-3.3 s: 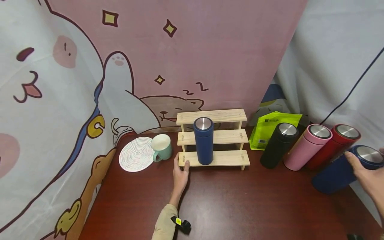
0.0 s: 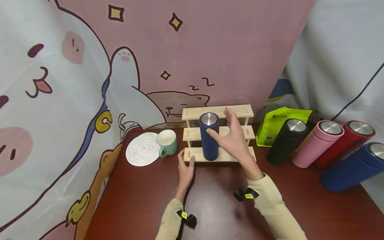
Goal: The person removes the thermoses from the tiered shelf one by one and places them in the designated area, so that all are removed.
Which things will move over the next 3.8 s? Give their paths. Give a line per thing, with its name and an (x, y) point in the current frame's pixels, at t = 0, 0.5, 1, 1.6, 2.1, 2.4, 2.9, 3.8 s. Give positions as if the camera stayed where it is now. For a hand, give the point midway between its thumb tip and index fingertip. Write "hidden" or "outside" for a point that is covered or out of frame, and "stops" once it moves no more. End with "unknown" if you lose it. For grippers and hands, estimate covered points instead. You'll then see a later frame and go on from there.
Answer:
dark blue thermos with steel lid: (209, 137) (209, 138) (211, 139) (218, 143) (238, 143) (253, 147) (277, 159) hidden
right hand: (221, 119) (210, 122) (213, 127) (223, 138) (246, 139) (265, 144) (291, 155) unknown

